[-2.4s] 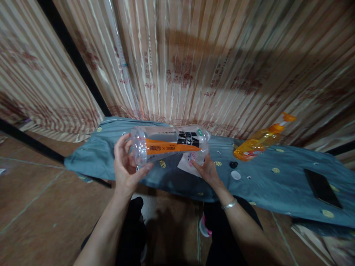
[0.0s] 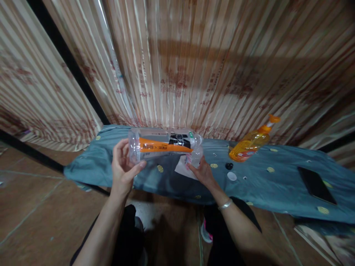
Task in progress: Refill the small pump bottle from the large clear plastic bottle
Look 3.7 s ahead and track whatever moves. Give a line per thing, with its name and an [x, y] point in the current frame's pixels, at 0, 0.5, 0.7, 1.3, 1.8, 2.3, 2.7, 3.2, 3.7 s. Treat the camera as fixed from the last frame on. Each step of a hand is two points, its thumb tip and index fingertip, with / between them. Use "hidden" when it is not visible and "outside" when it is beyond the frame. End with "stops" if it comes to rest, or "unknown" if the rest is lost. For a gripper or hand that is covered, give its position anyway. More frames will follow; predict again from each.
large clear plastic bottle with orange and black label: [165, 144] [163, 148] [164, 150] [163, 151] [164, 151] stops
left hand: [147, 161]/[129, 141] [149, 169]/[127, 142] [150, 173]/[127, 141] [151, 175]/[129, 142] [150, 174]/[129, 143] [150, 171]/[129, 142] stops
right hand: [188, 164]/[194, 154] [189, 163]/[194, 155] [189, 164]/[193, 155] [188, 164]/[193, 156] [186, 164]/[200, 150] [187, 159]/[208, 141] [188, 153]/[205, 133] [188, 151]/[196, 131] [195, 146]/[193, 131]

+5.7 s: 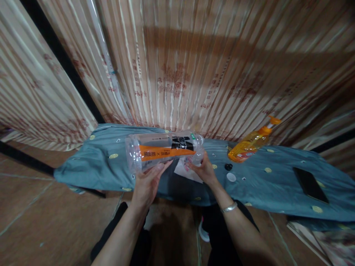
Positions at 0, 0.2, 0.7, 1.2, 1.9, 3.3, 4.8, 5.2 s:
left hand: [166, 161]/[157, 145] [165, 160]/[156, 144] [166, 161]/[156, 143] [167, 161]/[157, 144] [163, 160]/[154, 143] [161, 159]/[152, 143] stops

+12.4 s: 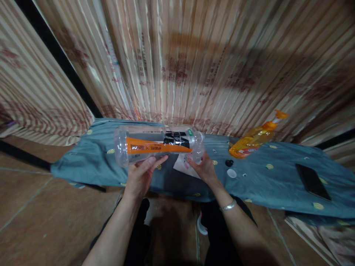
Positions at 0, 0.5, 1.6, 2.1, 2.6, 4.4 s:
left hand: [156, 155]/[150, 142] [161, 157]/[151, 141] [163, 156]/[148, 138] [162, 156]/[149, 137] [161, 156]/[147, 136] [158, 157]/[158, 154]

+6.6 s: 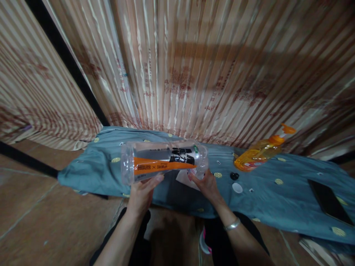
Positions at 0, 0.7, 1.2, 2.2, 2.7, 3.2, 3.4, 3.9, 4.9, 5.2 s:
left hand: [163, 174]/[158, 164] [163, 173]/[159, 162] [164, 173]/[161, 164] [164, 174]/[162, 170] [163, 174]/[159, 161] [162, 175]/[155, 159] [162, 175]/[157, 159] [163, 174]/[155, 157] stops

